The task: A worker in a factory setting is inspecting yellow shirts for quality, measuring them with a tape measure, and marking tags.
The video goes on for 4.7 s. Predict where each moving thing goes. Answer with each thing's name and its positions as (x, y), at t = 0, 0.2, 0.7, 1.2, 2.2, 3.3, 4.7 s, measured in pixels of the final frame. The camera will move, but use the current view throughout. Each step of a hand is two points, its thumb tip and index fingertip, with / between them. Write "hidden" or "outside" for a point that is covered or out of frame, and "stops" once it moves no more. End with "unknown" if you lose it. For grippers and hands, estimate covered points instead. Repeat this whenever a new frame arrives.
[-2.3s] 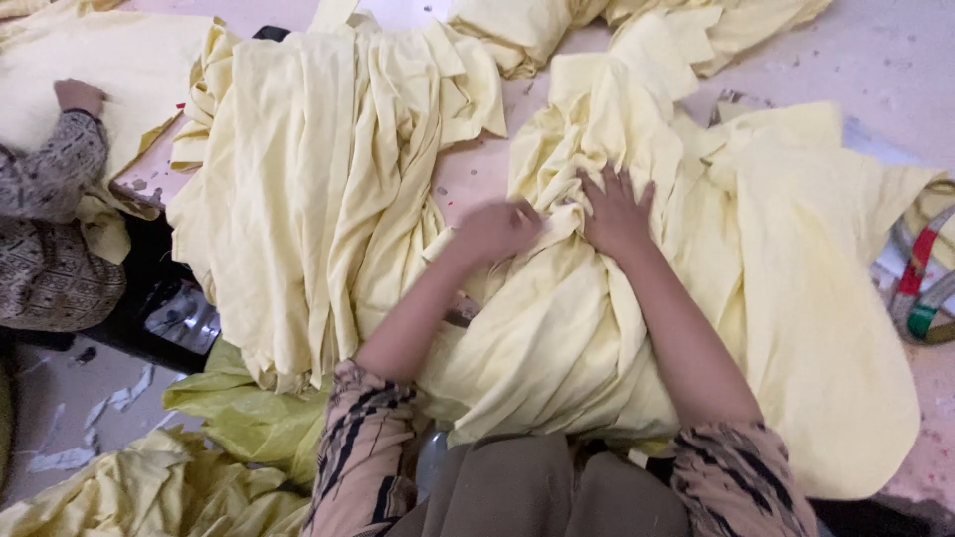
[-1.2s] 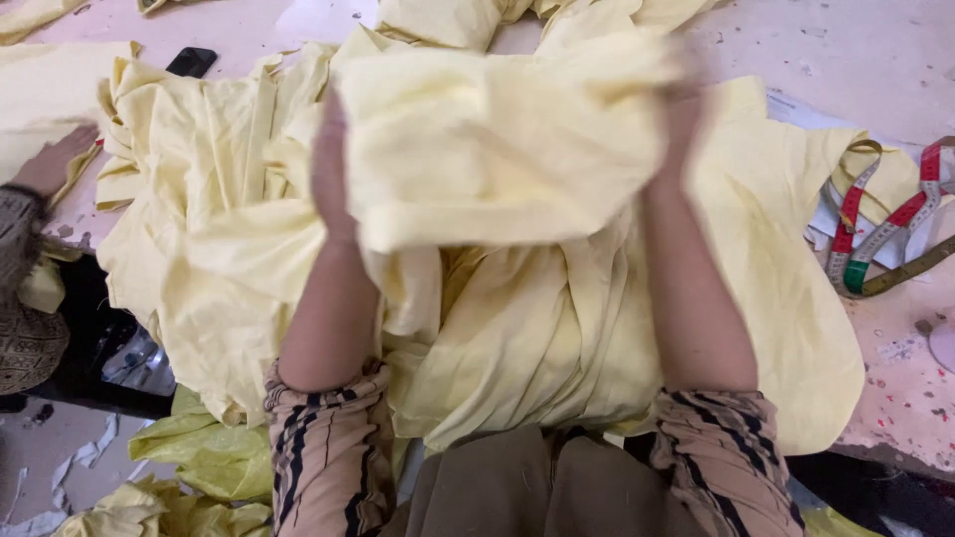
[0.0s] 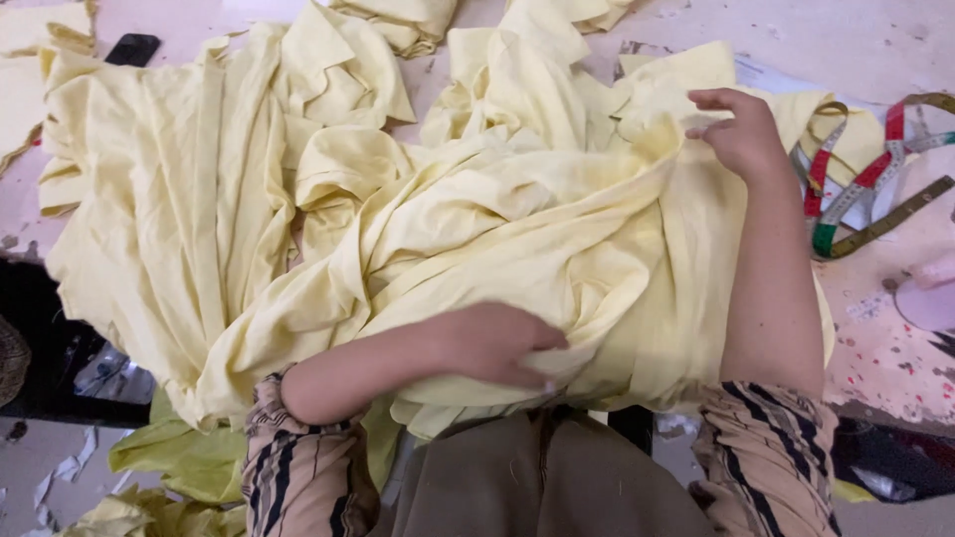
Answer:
pale yellow shirt: (470, 261) (482, 272) (494, 268) (489, 267) (480, 284) (503, 242) (532, 250)
left hand: (552, 379)/(567, 336) (540, 240)/(555, 246) (568, 195)/(579, 195) (593, 218)/(588, 225) (495, 273)/(483, 229) (520, 308)/(529, 298) (570, 306)/(571, 230)
right hand: (703, 122)/(690, 94) (712, 133)/(706, 122) (628, 169)/(646, 170) (635, 200)/(657, 202) (555, 220)/(540, 161) (631, 195)/(625, 181) (540, 279)/(526, 261)

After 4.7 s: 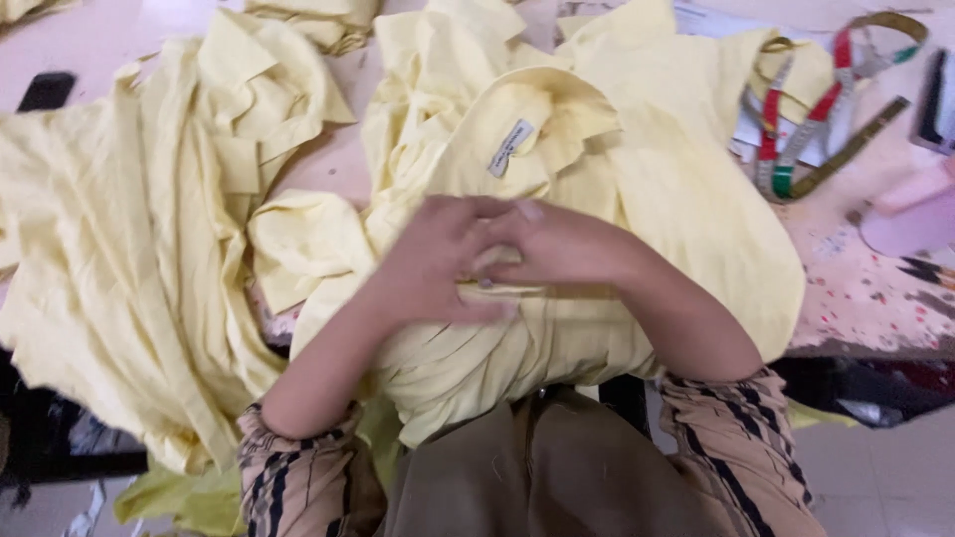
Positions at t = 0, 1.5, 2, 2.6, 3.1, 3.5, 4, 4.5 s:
pale yellow shirt: (470, 246) (464, 240) (464, 243) (472, 253) (497, 246) (506, 244) (491, 254) (488, 251)
white tape roll with red core: hidden hidden (650, 111) (531, 105) (589, 148) (573, 172) (591, 151) (590, 152)
left hand: (518, 297)/(508, 218) (472, 107)/(470, 115) (484, 95)/(485, 80) (527, 132)/(529, 137) (585, 142)/(592, 154) (570, 154)/(575, 169) (570, 156)/(583, 159) (572, 157)/(578, 166)
right hand: (481, 275)/(468, 258) outside/(946, 271) (658, 133)/(665, 130) (543, 149)/(549, 138) (606, 108)/(586, 117) (584, 130)/(587, 157) (615, 108)/(612, 130) (622, 91)/(605, 134)

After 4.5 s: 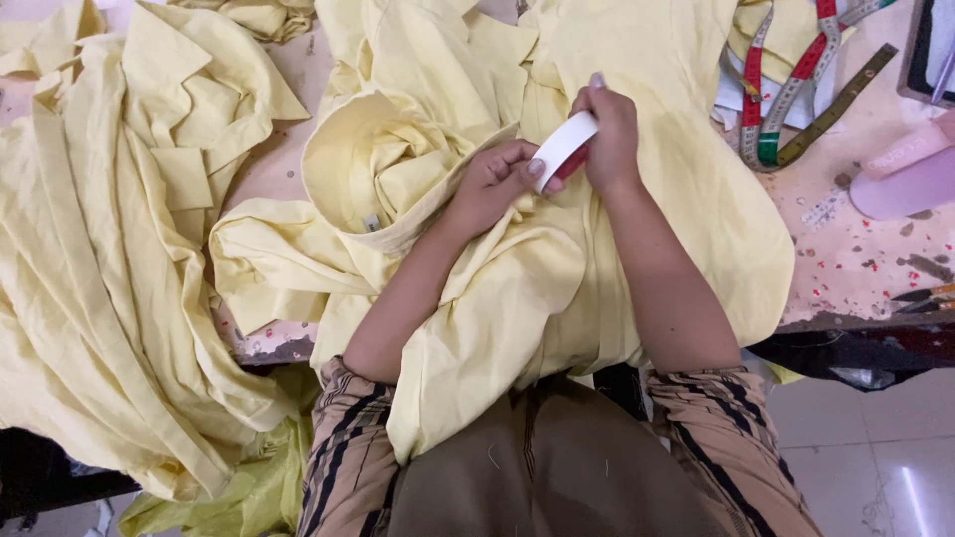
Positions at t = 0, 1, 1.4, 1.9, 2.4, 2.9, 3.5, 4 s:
pale yellow shirt: (463, 268) (457, 269) (456, 270) (461, 267) (456, 267) (458, 271) (437, 265) (433, 261)
white tape roll with red core: (564, 151) (546, 158) (546, 169) (558, 156) (517, 130) (510, 128) (609, 97) (760, 62)
left hand: (544, 161)/(552, 168) (528, 156)/(544, 173) (528, 182)/(551, 191) (522, 193)/(550, 191) (522, 174)/(540, 158) (511, 164)/(516, 174) (468, 155)/(476, 107) (439, 145)/(438, 143)
right hand: (594, 79)/(580, 127) (573, 117)/(552, 94) (568, 111)/(555, 149) (596, 81)/(575, 136) (546, 120)/(539, 133) (532, 137)/(552, 132) (595, 102)/(611, 101) (710, 48)/(738, 30)

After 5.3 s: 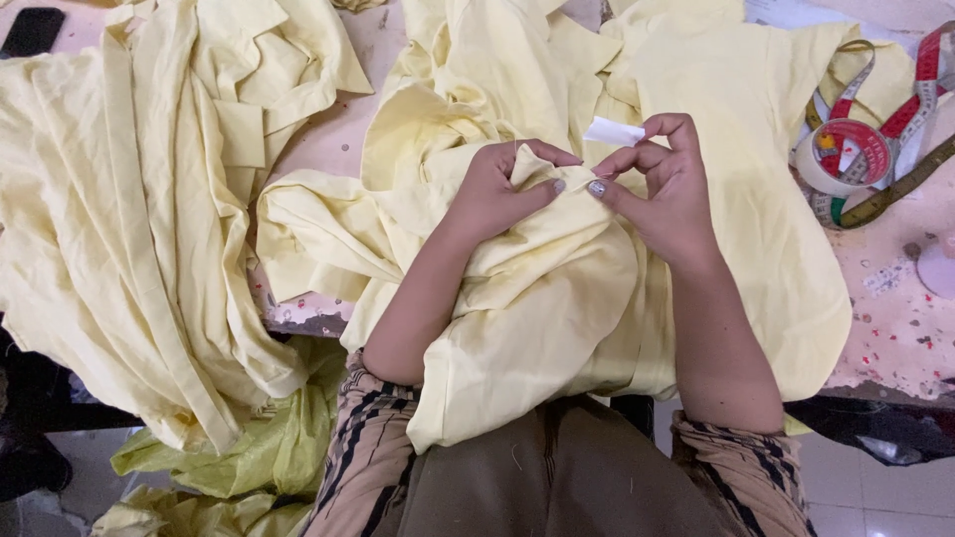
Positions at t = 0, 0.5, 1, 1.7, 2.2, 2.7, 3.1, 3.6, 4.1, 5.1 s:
pale yellow shirt: (500, 276) (502, 274) (505, 277) (556, 262) (571, 225) (603, 218) (607, 212) (596, 224) (532, 233) (501, 293)
small piece of white tape: (613, 131) (582, 184) (573, 173) (717, 188) (750, 246) (761, 238) (752, 237) (753, 244) (745, 227) (612, 300)
pink lidded tumbler: (939, 267) (939, 267) (939, 267) (939, 267) outside outside outside outside stops
purple pen with charm: hidden hidden hidden hidden hidden hidden outside outside outside (690, 364)
left hand: (560, 185)/(573, 158) (553, 188)/(572, 162) (563, 184)/(564, 160) (709, 193)/(715, 169) (743, 250)/(751, 235) (749, 249)/(761, 235) (743, 249)/(755, 236) (743, 252)/(754, 242) (743, 232)/(747, 199) (598, 295)/(589, 276)
right hand: (592, 190)/(644, 135) (588, 182)/(609, 174) (580, 163)/(590, 160) (862, 241)/(873, 232) outside outside outside outside outside (634, 291)/(658, 307)

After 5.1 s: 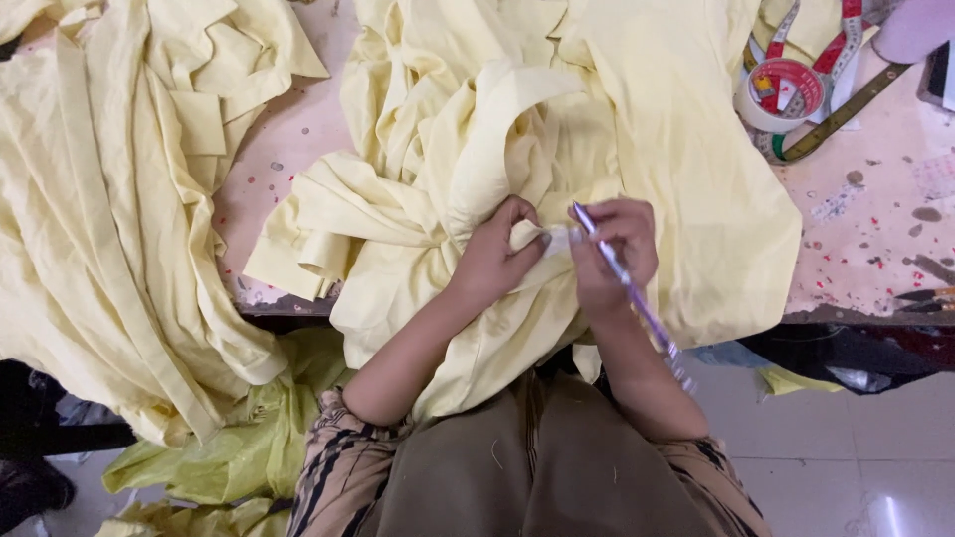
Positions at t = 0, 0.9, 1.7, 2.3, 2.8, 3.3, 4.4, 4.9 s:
pale yellow shirt: (455, 246) (468, 250) (481, 226) (464, 212) (462, 233) stops
small piece of white tape: (557, 239) (566, 161) (556, 111) (504, 95) (477, 107) stops
purple pen with charm: (624, 280) (637, 203) (625, 124) (581, 33) (556, 89) (544, 81) (537, 74) (538, 65)
left hand: (546, 239)/(536, 222) (542, 160)/(528, 142) (536, 154)/(538, 125) (500, 118)/(489, 118) (489, 151)/(490, 117) (490, 158)/(488, 122) (488, 150)/(485, 127) (486, 150)/(485, 123)
right hand: (572, 223)/(596, 237) (570, 179)/(603, 155) (579, 121)/(600, 106) (593, 8)/outside (540, 83)/(532, 99) (502, 112)/(519, 113) (498, 117)/(509, 115) (500, 112)/(510, 111)

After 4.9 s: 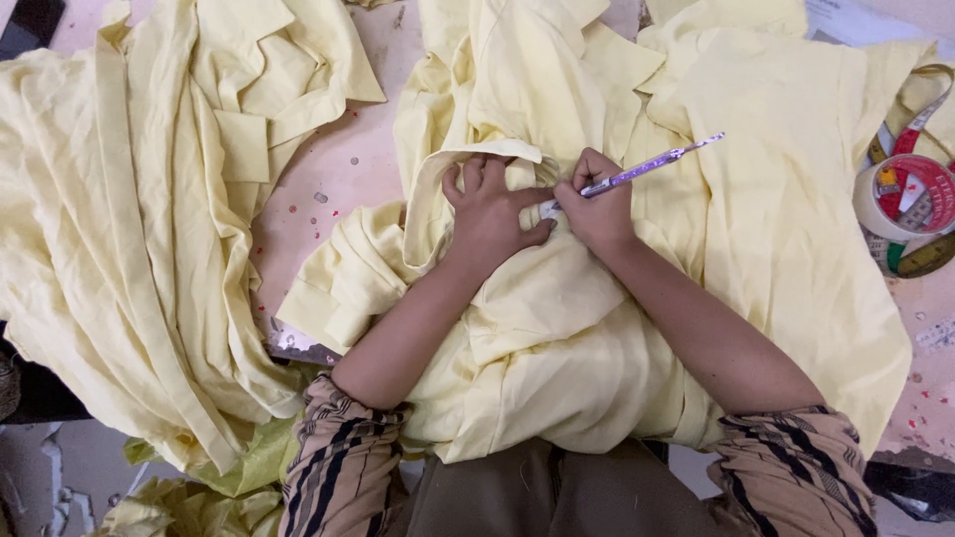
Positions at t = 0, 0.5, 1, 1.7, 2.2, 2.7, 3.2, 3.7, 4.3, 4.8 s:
pale yellow shirt: (507, 313) (506, 313) (507, 312) (507, 311) (506, 303) (506, 325) (548, 270) (620, 305) (707, 85) (592, 102)
purple pen with charm: (630, 175) (626, 173) (632, 173) (633, 170) (782, 123) outside outside stops
left hand: (544, 225)/(547, 196) (543, 226)/(548, 196) (544, 224)/(549, 195) (543, 224)/(548, 193) (546, 215)/(546, 168) (431, 260)/(397, 184) (562, 62)/outside (519, 491)/(555, 381) (587, 339)/(529, 126) (625, 182)/(616, 126)
right hand: (565, 185)/(578, 188) (566, 183)/(577, 185) (569, 177)/(582, 183) (573, 175)/(584, 181) (726, 142)/(747, 114) (948, 282)/outside (578, 144)/(570, 95) unknown

